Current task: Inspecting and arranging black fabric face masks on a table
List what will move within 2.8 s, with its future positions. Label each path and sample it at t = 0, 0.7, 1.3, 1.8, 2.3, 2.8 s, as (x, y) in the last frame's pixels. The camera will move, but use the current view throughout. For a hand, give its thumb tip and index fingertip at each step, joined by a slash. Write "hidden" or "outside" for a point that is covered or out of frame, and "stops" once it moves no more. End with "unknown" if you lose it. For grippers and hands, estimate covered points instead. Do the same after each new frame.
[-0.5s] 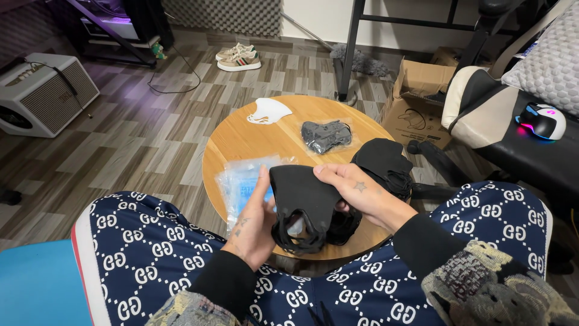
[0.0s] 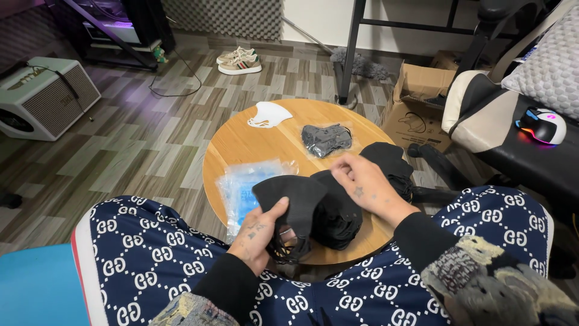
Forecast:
stack of black face masks: (291, 210) (289, 210) (289, 208) (279, 194) (283, 187) (293, 214)
single black face mask: (337, 197) (337, 197) (340, 189) (320, 216) (304, 214) (308, 208)
left hand: (287, 198)/(291, 203) (284, 198)/(286, 204) (284, 198)/(287, 204) (292, 199)/(300, 195) (305, 193)/(306, 201) (289, 178)/(307, 192)
right hand: (336, 172)/(331, 174) (343, 196)/(348, 169) (356, 168)/(353, 168) (324, 187)/(320, 187) (311, 190)/(312, 187) (316, 184)/(317, 179)

